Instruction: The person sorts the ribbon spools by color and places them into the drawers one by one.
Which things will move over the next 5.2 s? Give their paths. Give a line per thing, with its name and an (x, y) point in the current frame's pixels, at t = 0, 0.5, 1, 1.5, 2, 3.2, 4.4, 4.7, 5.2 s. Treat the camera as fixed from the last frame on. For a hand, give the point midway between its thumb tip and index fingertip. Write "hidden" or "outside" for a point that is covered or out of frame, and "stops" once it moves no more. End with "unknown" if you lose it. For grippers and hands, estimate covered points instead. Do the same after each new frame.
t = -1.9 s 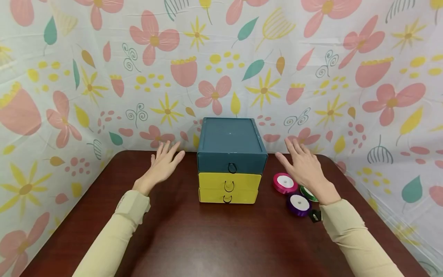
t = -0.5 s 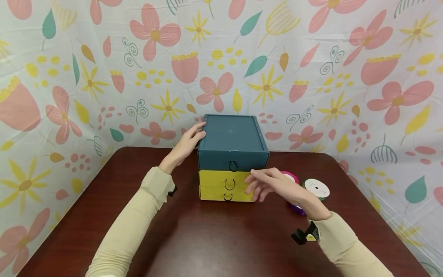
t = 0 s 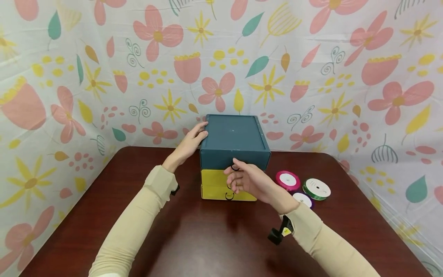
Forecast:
teal drawer: (235, 159) (235, 159) (235, 161) (235, 163) (235, 166) (236, 172) (237, 179) stops
right hand: (236, 168) (236, 169) (237, 172) (237, 176) (238, 182) (238, 194) (239, 210) (240, 215) (255, 240)

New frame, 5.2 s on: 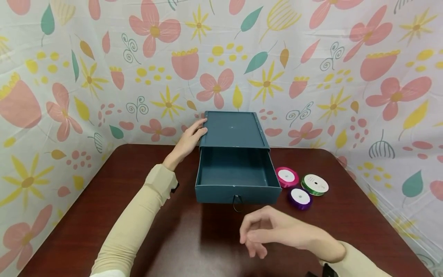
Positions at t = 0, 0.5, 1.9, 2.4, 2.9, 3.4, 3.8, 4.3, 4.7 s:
pink ribbon spool: (287, 177) (287, 177) (283, 176) (284, 170) (284, 159) (285, 148) (267, 153) (243, 165) (236, 169)
right hand: (254, 237) (303, 156) (283, 172) (284, 168) (284, 157) (283, 145) (264, 151) (241, 166) (237, 172)

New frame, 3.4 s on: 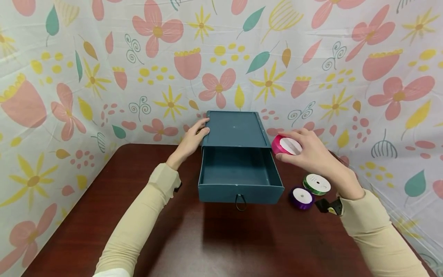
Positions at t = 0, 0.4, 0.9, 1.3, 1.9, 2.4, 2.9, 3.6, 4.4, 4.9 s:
pink ribbon spool: (287, 147) (270, 152) (246, 165) (239, 169) (237, 169) (236, 171) (240, 169) stops
right hand: (285, 145) (267, 150) (244, 166) (239, 171) (238, 172) (237, 171) (247, 170) (236, 235) (244, 207) (244, 202)

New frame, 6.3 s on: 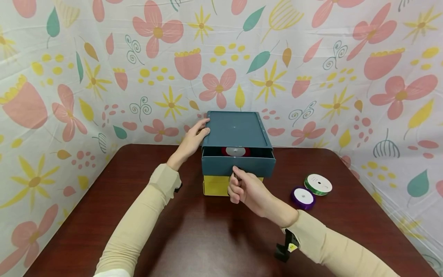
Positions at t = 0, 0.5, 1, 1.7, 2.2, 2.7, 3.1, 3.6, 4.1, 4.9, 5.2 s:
yellow drawer: (221, 181) (221, 181) (221, 181) (221, 181) (233, 176) (235, 178) (235, 181) (236, 185) (236, 189) (237, 193) (237, 196)
right hand: (242, 177) (241, 171) (241, 166) (228, 196) (233, 180) (235, 184) (235, 191) (236, 200) (235, 208) (234, 217) (234, 222)

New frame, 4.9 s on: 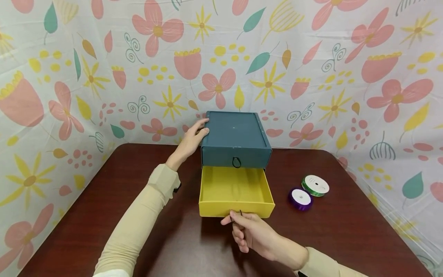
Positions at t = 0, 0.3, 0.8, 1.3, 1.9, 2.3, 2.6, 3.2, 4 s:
purple ribbon spool: (300, 199) (300, 199) (300, 199) (300, 199) (297, 196) (296, 195) (296, 196) (291, 196) (282, 183)
right hand: (234, 218) (233, 222) (244, 250) (290, 190) (297, 194) (298, 193) (297, 194) (292, 194) (282, 181)

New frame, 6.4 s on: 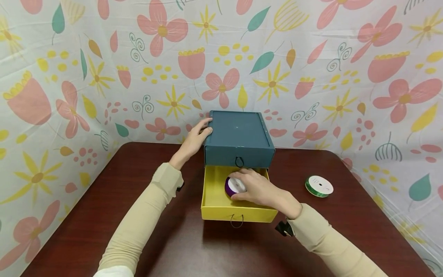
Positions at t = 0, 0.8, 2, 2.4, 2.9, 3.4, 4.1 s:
yellow drawer: (237, 200) (237, 200) (237, 200) (239, 200) (238, 199) (238, 195) (238, 189)
right hand: (237, 188) (242, 192) (231, 224) (237, 223) (240, 223) (240, 216) (238, 203)

